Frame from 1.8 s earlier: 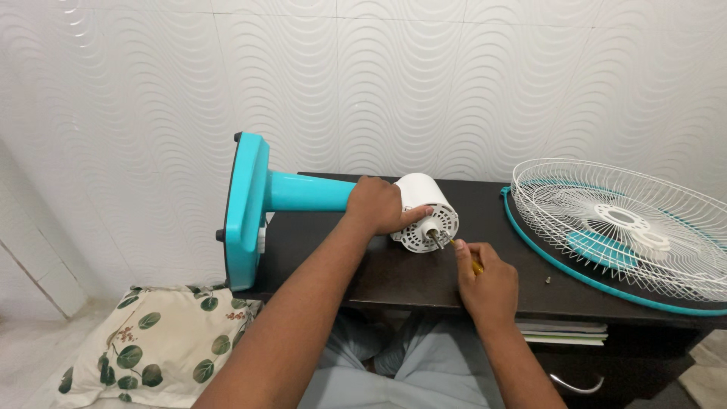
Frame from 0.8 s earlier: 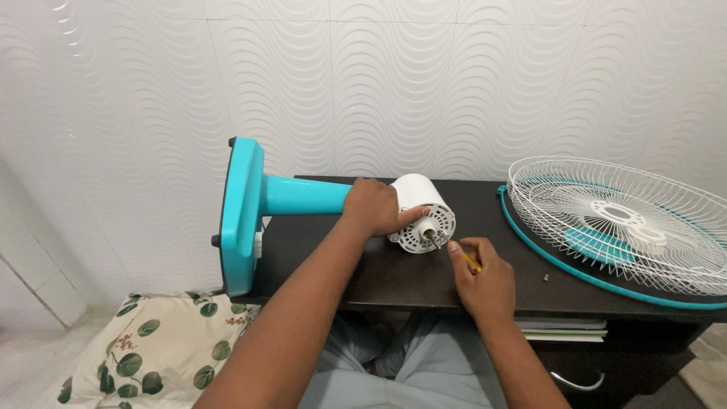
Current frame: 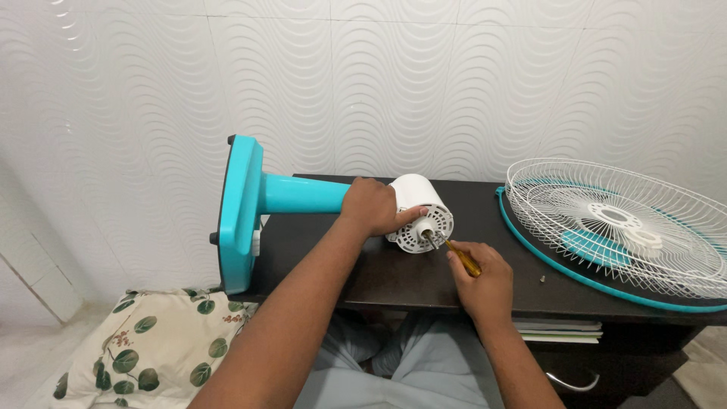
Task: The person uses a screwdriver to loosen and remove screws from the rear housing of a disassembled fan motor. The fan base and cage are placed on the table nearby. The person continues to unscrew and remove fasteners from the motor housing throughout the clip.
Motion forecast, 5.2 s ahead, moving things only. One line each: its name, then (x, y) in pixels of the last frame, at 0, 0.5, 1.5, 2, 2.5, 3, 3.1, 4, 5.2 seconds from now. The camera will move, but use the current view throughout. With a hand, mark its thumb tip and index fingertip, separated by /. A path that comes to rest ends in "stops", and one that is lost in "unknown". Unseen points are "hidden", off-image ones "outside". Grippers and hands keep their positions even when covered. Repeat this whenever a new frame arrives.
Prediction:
right hand: (450, 252)/(454, 243) (449, 253)/(453, 243) (447, 250)/(456, 243) (447, 250)/(460, 245) (449, 249)/(459, 245) (451, 250)/(462, 260) (452, 250)/(459, 254) (456, 247)/(462, 256) (449, 255)/(452, 246)

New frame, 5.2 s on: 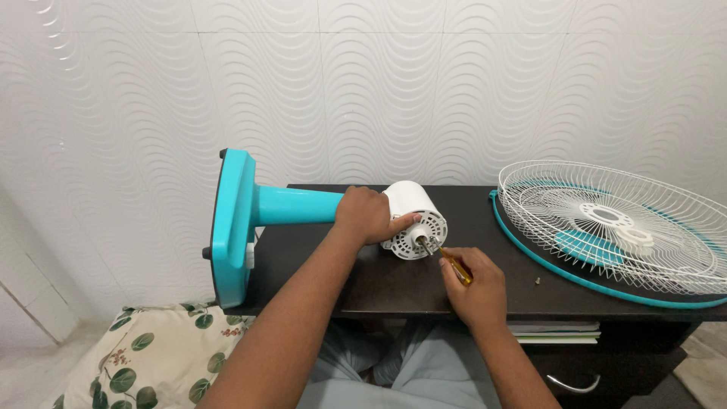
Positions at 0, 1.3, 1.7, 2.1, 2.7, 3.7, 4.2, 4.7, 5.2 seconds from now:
yellow-handled screwdriver: (453, 262) (457, 264) (452, 263) (475, 269) (447, 238) (443, 239) (439, 241) (510, 258) (580, 278)
right hand: (443, 260)/(446, 251) (444, 254)/(451, 255) (443, 262)/(445, 248) (463, 254)/(458, 247) (428, 242)/(439, 236) (429, 242)/(437, 236) (430, 243)/(441, 236) (491, 246)/(494, 237) (551, 281)/(554, 277)

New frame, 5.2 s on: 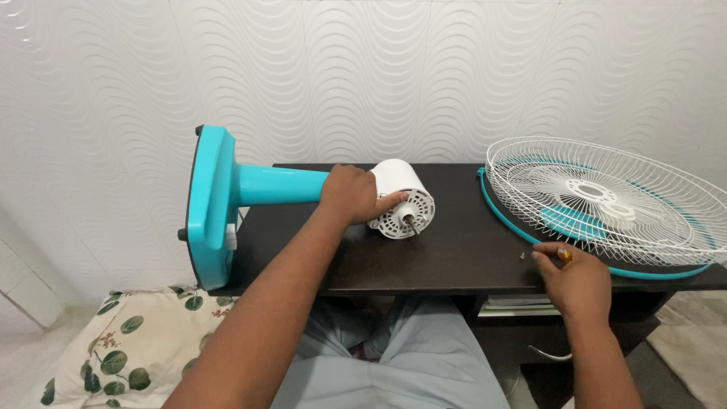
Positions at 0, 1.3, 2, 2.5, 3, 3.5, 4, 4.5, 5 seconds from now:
yellow-handled screwdriver: (563, 254) (549, 251) (540, 247) (542, 244) (549, 248) (550, 245) (538, 244) stops
right hand: (535, 258)/(539, 254) (524, 260)/(530, 246) (518, 250)/(525, 247) (518, 251)/(530, 244) (528, 258)/(533, 256) (534, 248)/(544, 249) (528, 253)/(531, 243) (530, 253)/(534, 242) (532, 257)/(540, 239)

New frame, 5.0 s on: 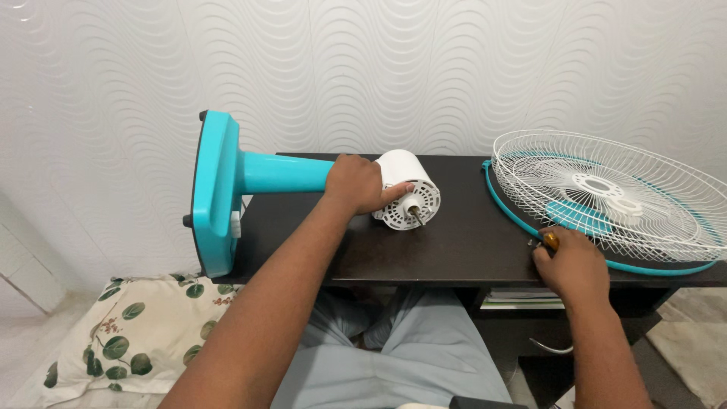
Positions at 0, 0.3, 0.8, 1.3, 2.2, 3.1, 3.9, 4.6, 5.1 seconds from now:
yellow-handled screwdriver: (550, 240) (554, 250) (444, 241) (438, 234) stops
right hand: (538, 252)/(546, 233) (540, 247)/(534, 236) (435, 236)/(438, 233) (428, 232)/(431, 230) (430, 227)/(433, 230) (428, 237)/(434, 231) (434, 227)/(441, 239) (429, 229)/(436, 232) (432, 227)/(439, 239)

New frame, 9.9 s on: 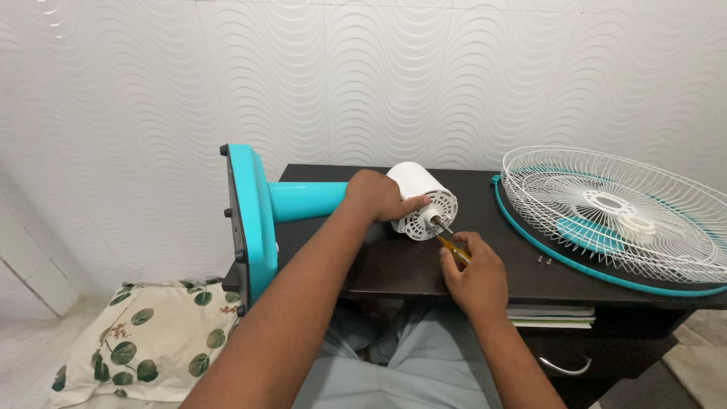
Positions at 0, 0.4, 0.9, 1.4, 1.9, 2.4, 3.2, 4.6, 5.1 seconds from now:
yellow-handled screwdriver: (452, 248) (452, 248) (452, 251) (451, 251) (442, 249) (420, 252) (432, 247) stops
small metal screw: hidden hidden hidden hidden (426, 233) (426, 233) hidden (490, 246) (566, 260)
right hand: (447, 247)/(455, 241) (447, 248)/(455, 242) (446, 253)/(456, 241) (446, 250)/(451, 243) (454, 254)/(443, 244) (433, 258)/(435, 249) (423, 231)/(437, 233) (487, 248)/(494, 250) (566, 264)/(570, 259)

